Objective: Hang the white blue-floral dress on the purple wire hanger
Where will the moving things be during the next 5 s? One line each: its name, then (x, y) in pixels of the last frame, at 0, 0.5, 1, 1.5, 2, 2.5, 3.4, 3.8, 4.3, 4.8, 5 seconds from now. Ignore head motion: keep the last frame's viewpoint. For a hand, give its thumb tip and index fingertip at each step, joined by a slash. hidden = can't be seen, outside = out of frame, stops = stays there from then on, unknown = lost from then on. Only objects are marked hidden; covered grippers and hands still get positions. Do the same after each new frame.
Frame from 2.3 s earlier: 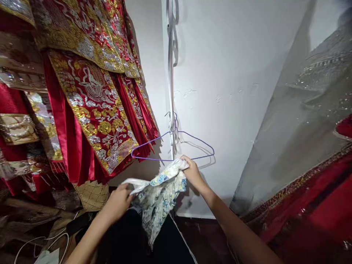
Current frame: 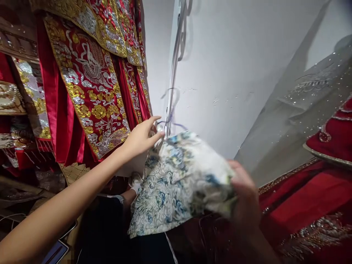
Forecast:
white blue-floral dress: (176, 183) (130, 211) (148, 165) (152, 175) (150, 176) (153, 174) (153, 177) (148, 166) (155, 178) (167, 190) (165, 205)
purple wire hanger: (171, 128) (150, 156) (162, 123) (157, 137) stops
left hand: (163, 133)/(162, 125) (169, 151)/(163, 160) (117, 163)/(137, 162) (138, 193)/(137, 189) (140, 199)/(133, 191) (154, 206)/(157, 209) (161, 144)/(163, 142) (121, 128)/(123, 129) (132, 183)/(132, 182) (157, 194)/(160, 197) (167, 194)/(173, 195)
right hand: (224, 178)/(214, 167) (163, 168)/(175, 142) (176, 139)/(181, 120) (172, 183)/(170, 178) (162, 194)/(162, 207) (161, 190)/(160, 200) (164, 145)/(160, 151) (160, 163)/(159, 171) (163, 193)/(160, 201) (171, 187)/(163, 191) (170, 190)/(158, 189)

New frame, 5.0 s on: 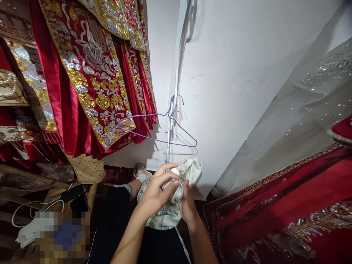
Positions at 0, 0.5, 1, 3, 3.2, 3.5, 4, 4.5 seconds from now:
white blue-floral dress: (175, 192) (163, 176) (155, 178) (167, 160) (168, 160) (169, 159) (135, 201) (151, 162)
purple wire hanger: (162, 126) (162, 126) (162, 126) (170, 119) (170, 120) (155, 116) (153, 153) (188, 129)
left hand: (178, 182)/(183, 183) (142, 184)/(133, 191) (125, 162)/(131, 164) (142, 122)/(140, 128) (147, 123)/(148, 127) (148, 121)/(147, 123) (175, 147)/(175, 136) (138, 135)/(147, 137)
right hand: (179, 179)/(167, 178) (184, 143)/(181, 135) (182, 152)/(183, 157) (208, 145)/(192, 144) (222, 134)/(207, 133) (228, 121)/(195, 127) (164, 165)/(168, 138) (195, 151)/(205, 130)

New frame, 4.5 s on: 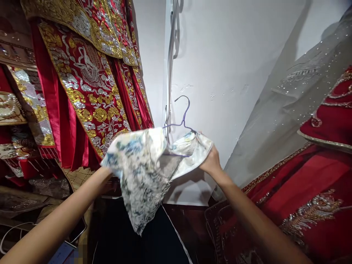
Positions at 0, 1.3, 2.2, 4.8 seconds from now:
white blue-floral dress: (149, 169) (159, 172) (159, 167) (161, 201)
purple wire hanger: (180, 135) (168, 134) stops
left hand: (135, 143)/(144, 144) (153, 200)/(141, 189) (162, 201)/(165, 203) (172, 169)/(174, 172)
right hand: (190, 156)/(197, 135) (176, 190)/(178, 203) (171, 161)/(168, 165) (178, 170)/(164, 169)

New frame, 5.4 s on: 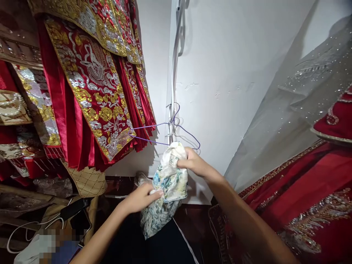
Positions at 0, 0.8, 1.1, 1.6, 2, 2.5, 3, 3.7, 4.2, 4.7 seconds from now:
white blue-floral dress: (166, 187) (159, 178) (169, 176) (168, 178) (171, 171) (176, 171) (173, 166) (184, 187) (140, 211) (155, 165)
purple wire hanger: (168, 133) (168, 133) (168, 133) (182, 136) (179, 132) (174, 129) (173, 127) (169, 136) (163, 155) (166, 124)
left hand: (163, 191)/(159, 199) (134, 164)/(136, 167) (135, 152)/(134, 158) (146, 140)/(144, 141) (145, 136)/(150, 134) (147, 130)/(147, 126) (145, 130)/(140, 138) (169, 133)/(166, 130) (176, 150)/(174, 156) unknown
right hand: (178, 166)/(172, 161) (176, 150)/(176, 150) (188, 152)/(192, 156) (191, 159)/(189, 160) (208, 155)/(223, 134) (211, 150)/(203, 151) unknown

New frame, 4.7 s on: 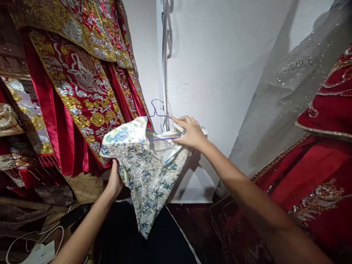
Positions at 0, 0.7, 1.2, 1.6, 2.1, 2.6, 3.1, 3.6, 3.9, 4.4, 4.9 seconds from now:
white blue-floral dress: (150, 167) (160, 173) (158, 174) (164, 171) (160, 167) (161, 174) (152, 161) (160, 182) (174, 176) (172, 195) (156, 184)
purple wire hanger: (158, 125) (151, 135) stops
right hand: (174, 139)/(171, 118) (177, 174)/(179, 158) (170, 189)/(175, 201) (160, 196)/(160, 208) (175, 139)/(173, 144) (168, 140)/(165, 147) (164, 170)/(162, 178) (174, 182)/(177, 196) (178, 179)/(164, 182) (185, 176)/(184, 178) (171, 152)/(167, 149)

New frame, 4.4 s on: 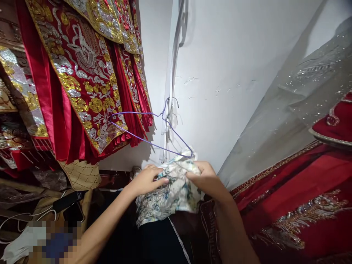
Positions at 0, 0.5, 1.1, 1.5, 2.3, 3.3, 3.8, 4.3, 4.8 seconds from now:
white blue-floral dress: (169, 191) (153, 178) (156, 174) (150, 175) (155, 177) (162, 168) (170, 165) (164, 161) (164, 165)
purple wire hanger: (157, 128) (157, 128) (157, 128) (157, 128) (180, 134) (171, 130) (164, 123) (165, 123) (147, 122)
left hand: (168, 179)/(163, 182) (126, 171)/(121, 179) (118, 142)/(123, 138) (109, 145)/(113, 140) (137, 136)/(132, 141) (145, 126)/(147, 130) (138, 123)/(138, 129) (135, 130)/(135, 135) (153, 124)/(150, 126)
right hand: (185, 174)/(183, 175) (171, 148)/(167, 145) (182, 158)/(178, 158) (177, 158)/(176, 159) (178, 163)/(175, 161) (197, 153)/(209, 132) (213, 135)/(211, 139) unknown

